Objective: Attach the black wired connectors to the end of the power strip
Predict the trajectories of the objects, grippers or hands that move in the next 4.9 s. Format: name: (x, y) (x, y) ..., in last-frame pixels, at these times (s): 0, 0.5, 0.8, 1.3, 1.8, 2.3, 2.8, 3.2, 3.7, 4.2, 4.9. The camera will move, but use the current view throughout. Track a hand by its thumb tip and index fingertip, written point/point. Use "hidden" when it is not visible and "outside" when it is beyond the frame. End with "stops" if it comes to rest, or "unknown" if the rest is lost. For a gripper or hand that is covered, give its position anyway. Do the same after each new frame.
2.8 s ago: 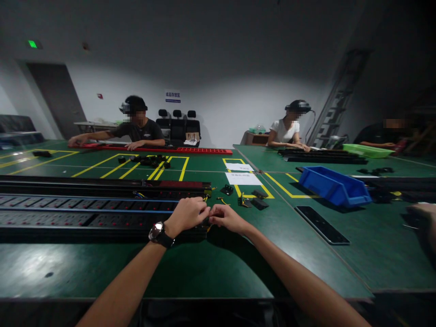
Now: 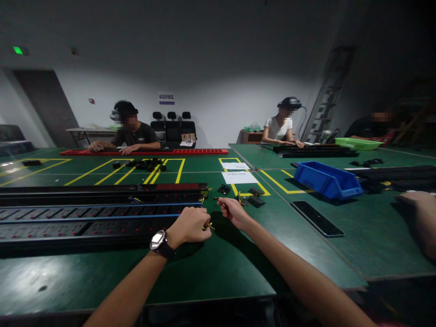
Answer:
black connector block: (243, 202) (243, 202) (243, 202) (243, 202) (243, 202) (243, 200) (244, 198) (244, 196) (244, 179) (237, 194) (214, 230)
left hand: (206, 229)/(203, 228) (206, 229)/(204, 229) (213, 231)/(204, 228) (215, 230)/(205, 227) (215, 230)/(205, 226) (216, 230)/(205, 228) (220, 227)/(205, 228) (220, 226)/(205, 228) (219, 223)/(205, 228) (216, 225)/(204, 229) (206, 224)/(204, 228)

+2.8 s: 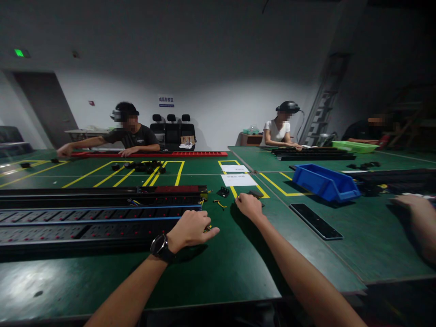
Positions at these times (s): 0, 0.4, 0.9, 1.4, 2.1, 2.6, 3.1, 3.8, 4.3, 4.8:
black connector block: (243, 200) (243, 199) (243, 181) (236, 196) (213, 233) (212, 229) (211, 225) stops
left hand: (219, 229)/(204, 231) (219, 229)/(205, 231) (218, 226)/(204, 231) (215, 228)/(203, 232) (205, 226)/(203, 231) (205, 226)/(203, 231) (209, 231)/(204, 231) (210, 231)/(204, 230) (210, 231)/(205, 229) (213, 223)/(203, 227)
right hand: (236, 199)/(238, 203) (241, 191)/(242, 199) (245, 179)/(247, 184) (232, 199)/(232, 193) (219, 236)/(220, 230) (213, 231)/(215, 230) (213, 229)/(214, 228) (214, 230)/(212, 224) stops

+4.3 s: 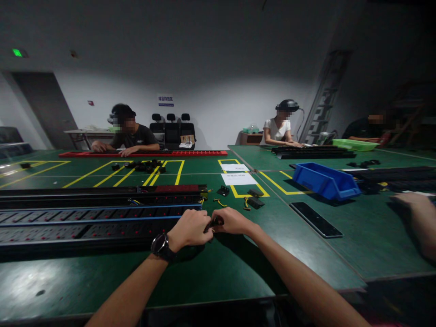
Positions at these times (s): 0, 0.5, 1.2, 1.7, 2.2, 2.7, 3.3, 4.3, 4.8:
black connector block: (212, 223) (213, 224) (210, 229) (209, 232) stops
left hand: (210, 230)/(205, 228) (213, 222)/(203, 226) (201, 206)/(195, 217) stops
right hand: (213, 231)/(213, 223) (213, 231)/(213, 224) (212, 232)/(213, 224) (243, 199)/(242, 199) (252, 198)/(250, 200) (249, 209)/(249, 207) (247, 208)/(248, 208) (222, 205)/(224, 203) (220, 200)/(219, 204)

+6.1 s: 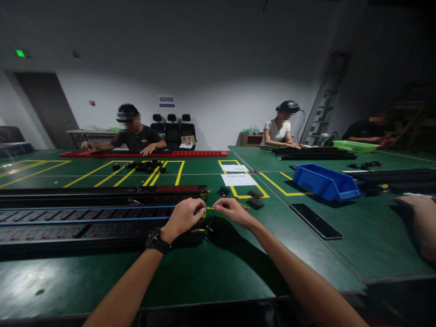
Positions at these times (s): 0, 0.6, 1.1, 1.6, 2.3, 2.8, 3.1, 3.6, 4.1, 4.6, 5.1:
short yellow wire: (210, 208) (211, 209) (211, 208) (209, 206) (238, 202) (238, 203) (226, 197) (209, 194) (213, 203) (213, 204) (203, 198)
right hand: (214, 207)/(213, 210) (216, 201)/(214, 207) (218, 197)/(214, 206) (216, 204)/(215, 203) (244, 197)/(243, 200) (246, 205)/(246, 207) (234, 204)/(232, 206) (211, 201)/(212, 203) (207, 203)/(209, 205) (207, 202)/(212, 208) (210, 199)/(212, 198)

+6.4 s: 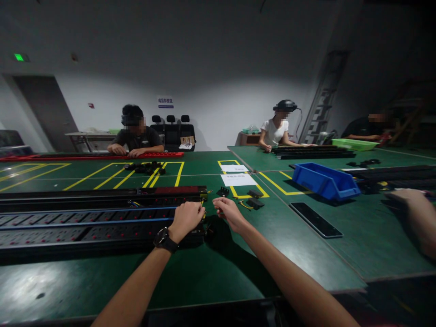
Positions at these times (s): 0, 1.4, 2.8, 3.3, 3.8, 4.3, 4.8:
black connector block: (255, 203) (252, 198) (207, 216) stops
right hand: (214, 204)/(213, 203) (255, 198)/(255, 199) (217, 219)/(207, 212) stops

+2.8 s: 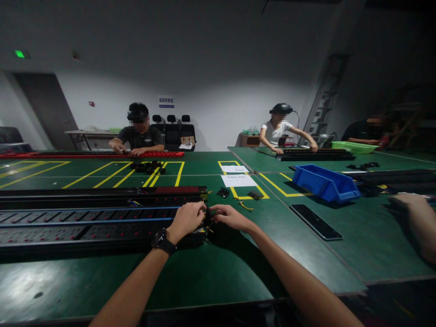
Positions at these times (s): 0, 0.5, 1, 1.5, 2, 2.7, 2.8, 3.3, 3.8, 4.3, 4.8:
right hand: (217, 220)/(207, 212) (218, 220)/(206, 211) (217, 218)/(207, 211) (216, 219)/(207, 213) (216, 219)/(207, 214) (215, 219)/(207, 215) (215, 219)/(207, 215) (214, 219)/(207, 215) (213, 219)/(207, 214) (231, 205)/(228, 199) (233, 203)/(232, 206)

